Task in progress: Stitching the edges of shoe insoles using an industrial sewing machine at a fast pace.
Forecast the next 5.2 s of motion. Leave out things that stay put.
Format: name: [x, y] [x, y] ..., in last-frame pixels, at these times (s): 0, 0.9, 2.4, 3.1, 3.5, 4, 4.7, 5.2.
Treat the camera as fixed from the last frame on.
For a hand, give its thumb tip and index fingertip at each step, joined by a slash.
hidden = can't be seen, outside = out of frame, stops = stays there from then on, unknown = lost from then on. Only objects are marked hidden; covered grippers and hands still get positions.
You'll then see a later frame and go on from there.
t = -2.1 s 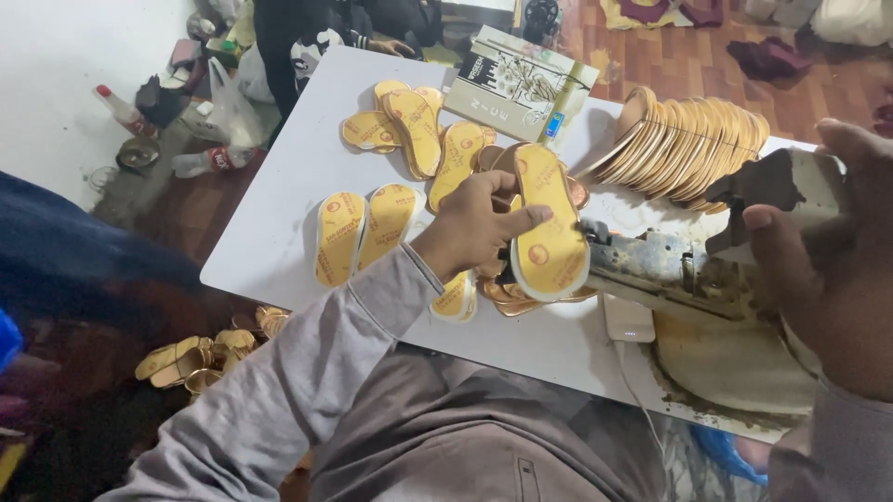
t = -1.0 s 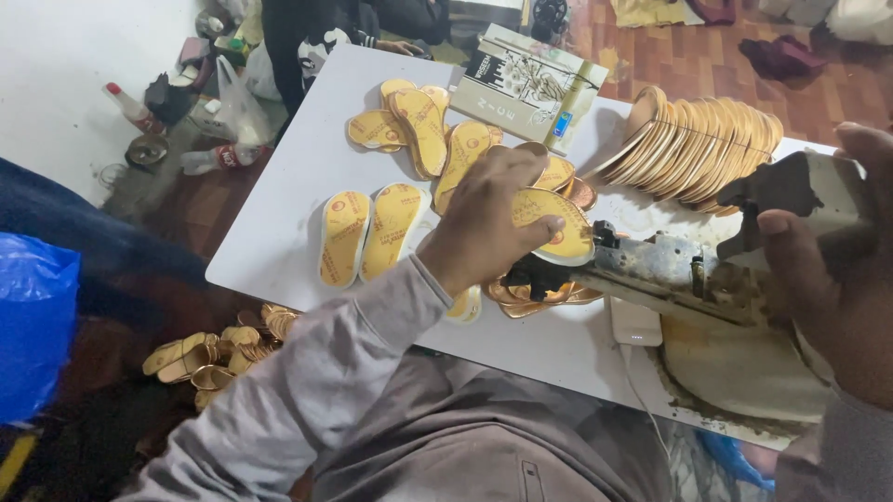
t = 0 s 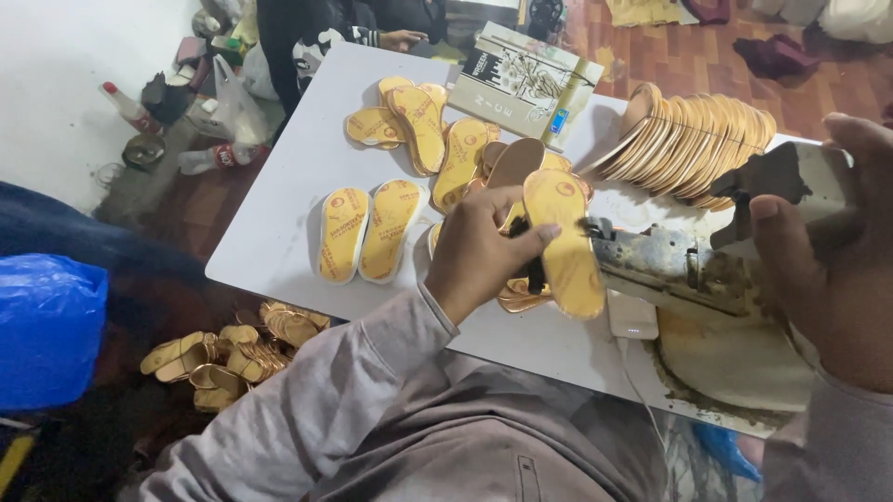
yellow insole with gold edging: [564, 243] [565, 396] [489, 256] [485, 319] [490, 325] [496, 338] [503, 332] [513, 336]
left hand: [558, 228]/[548, 201] [550, 332]/[575, 281] [377, 255]/[396, 234] [493, 279]/[501, 255] [507, 301]/[517, 269] [518, 315]/[537, 273] [504, 310]/[518, 273] [519, 318]/[530, 290]
right hand: [763, 198]/[826, 130] [559, 325]/[519, 315] [546, 304]/[548, 299] [606, 318]/[627, 352] [582, 323]/[592, 277] [559, 332]/[530, 354] [555, 325]/[545, 361] [551, 331]/[540, 325]

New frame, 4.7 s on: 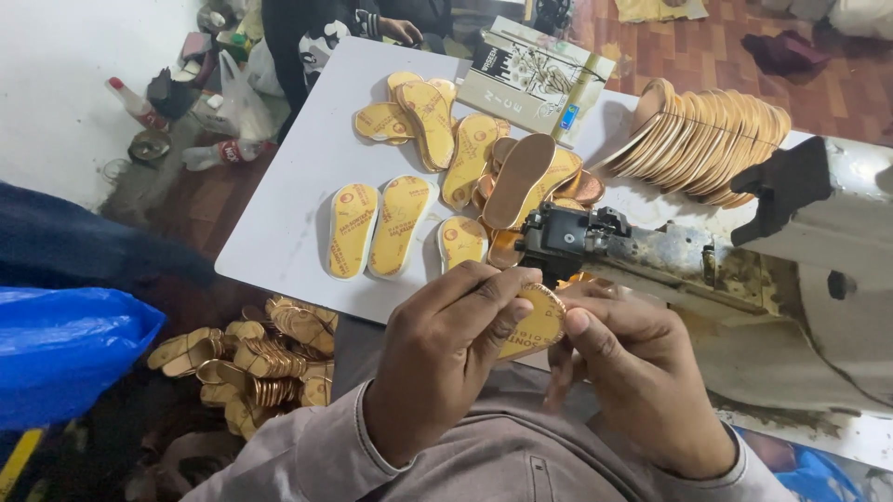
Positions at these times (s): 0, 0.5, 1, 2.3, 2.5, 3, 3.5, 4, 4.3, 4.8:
yellow insole with gold edging: [519, 326] [528, 331] [496, 399] [522, 385] [524, 391] [527, 379] [524, 353] [508, 370] [540, 328] [497, 286]
left hand: [522, 304]/[535, 267] [537, 313]/[547, 285] [536, 354]/[551, 345] [528, 336]/[529, 332] [530, 344]/[530, 334] [537, 350]/[543, 332] [536, 361]/[552, 332] [557, 349]/[553, 341] [532, 340]/[548, 322] [572, 343]/[580, 336]
right hand: [572, 320]/[560, 357] [566, 326]/[554, 321] [596, 334]/[575, 308] [578, 319]/[555, 319] [581, 334]/[550, 325] [569, 344]/[592, 322] [575, 347]/[579, 341] [567, 340]/[577, 335] [583, 344]/[613, 317] [582, 345]/[568, 311]

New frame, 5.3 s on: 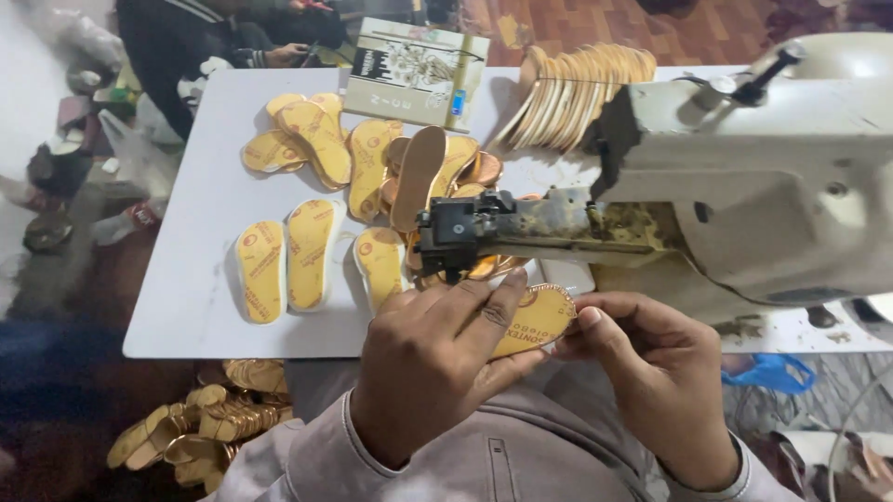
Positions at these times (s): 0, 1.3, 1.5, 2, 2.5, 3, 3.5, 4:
yellow insole with gold edging: [505, 323] [690, 379] [699, 376] [737, 394] [814, 411] [662, 370] [411, 360] [309, 354]
left hand: [549, 350]/[521, 272] [643, 373]/[649, 322] [643, 369]/[661, 329] [680, 383]/[690, 335] [779, 391]/[785, 344] [645, 357]/[652, 304] [436, 342]/[426, 290] [356, 337]/[347, 274]
right hand: [588, 315]/[575, 309] outside outside outside [868, 457]/outside [762, 371]/[719, 328] [536, 305]/[481, 293] [466, 288]/[399, 268]

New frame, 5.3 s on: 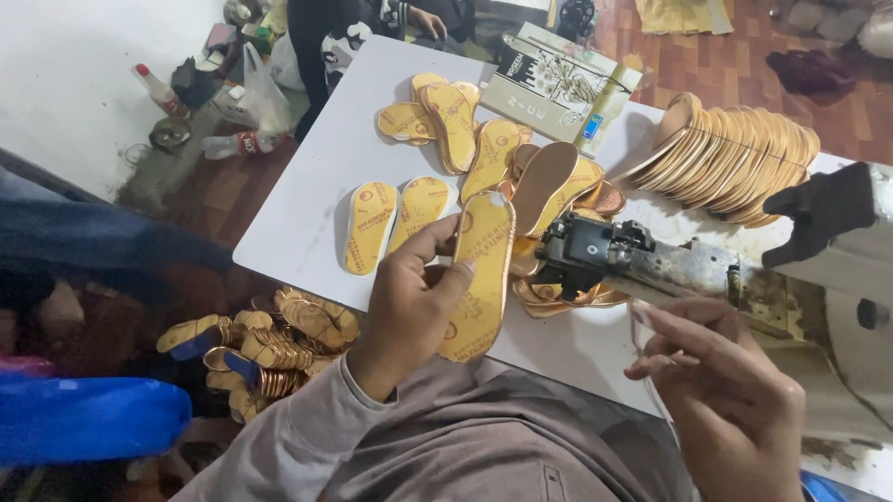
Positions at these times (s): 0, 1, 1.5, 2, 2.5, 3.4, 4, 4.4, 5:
yellow insole with gold edging: [479, 276] [427, 132] [427, 121] stops
yellow insole with gold edging: [368, 227] [368, 227] [369, 230] [376, 214] [438, 271] [438, 284] [346, 281] [339, 260] [414, 284]
left hand: [469, 263]/[465, 215] [421, 106]/[433, 98] [401, 187]/[353, 153] [408, 264]/[370, 161] [417, 287]/[457, 261] [422, 293]/[437, 295] [358, 281]/[400, 260] [343, 253]/[383, 223] [410, 290]/[412, 304]
right hand: [646, 357]/[642, 310] [647, 393]/[630, 357] [630, 378]/[621, 347] [512, 315]/[535, 221] [464, 341]/[565, 220] [474, 352]/[495, 233] [488, 350]/[485, 239] [451, 390]/[453, 300] [538, 335]/[514, 319]

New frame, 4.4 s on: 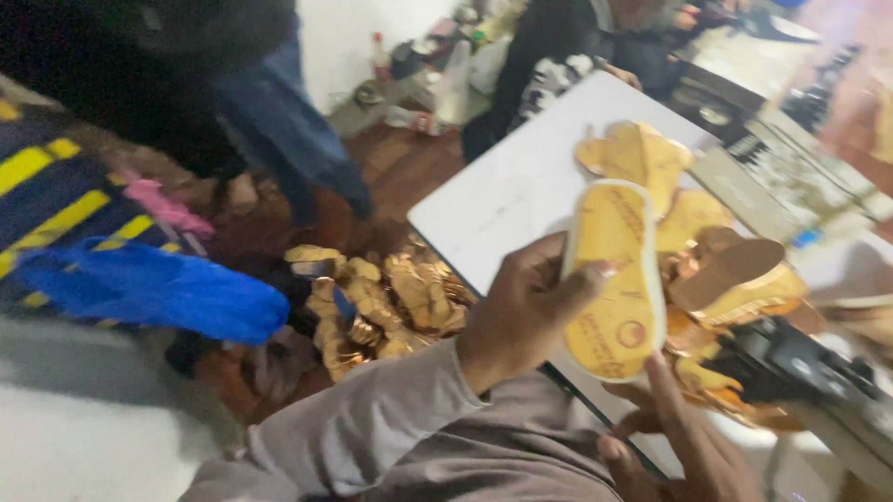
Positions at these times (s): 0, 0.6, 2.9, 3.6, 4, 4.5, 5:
yellow insole with gold edging: [613, 279] [680, 332] [832, 343] [795, 320] [795, 355] [761, 367] [812, 402]
left hand: [604, 272]/[624, 258] [668, 335]/[635, 344] [834, 330]/[787, 315] [794, 328]/[705, 272] [832, 358]/[814, 347] [819, 360]/[791, 351] [809, 389]/[758, 358]
right hand: [607, 437]/[657, 357] [767, 440]/[719, 407] unknown

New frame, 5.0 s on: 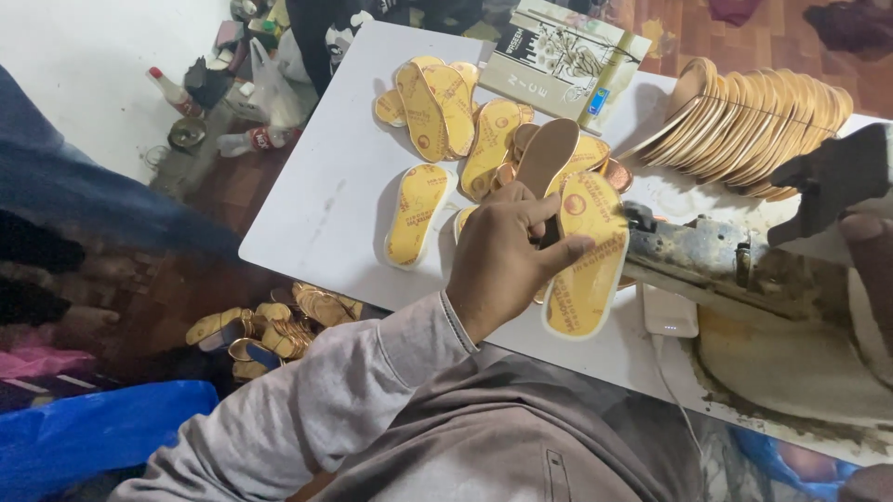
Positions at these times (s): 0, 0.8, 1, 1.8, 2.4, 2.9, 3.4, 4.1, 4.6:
yellow insole with gold edging: [586, 254] [589, 185] [561, 180] [568, 210] [567, 231] [603, 248] [565, 161] [617, 249] [633, 261]
left hand: [591, 240]/[551, 233] [589, 174]/[579, 174] [568, 179]/[545, 182] [591, 205]/[604, 173] [606, 211]/[589, 206] [604, 248]/[578, 209] [546, 164]/[554, 158] [591, 314]/[620, 289] [564, 333]/[582, 299]
right hand: [853, 209]/[836, 226] [850, 211]/[818, 211] [859, 212]/[847, 226] [851, 212]/[833, 207] [847, 213]/[831, 232] [857, 218]/[851, 243] unknown

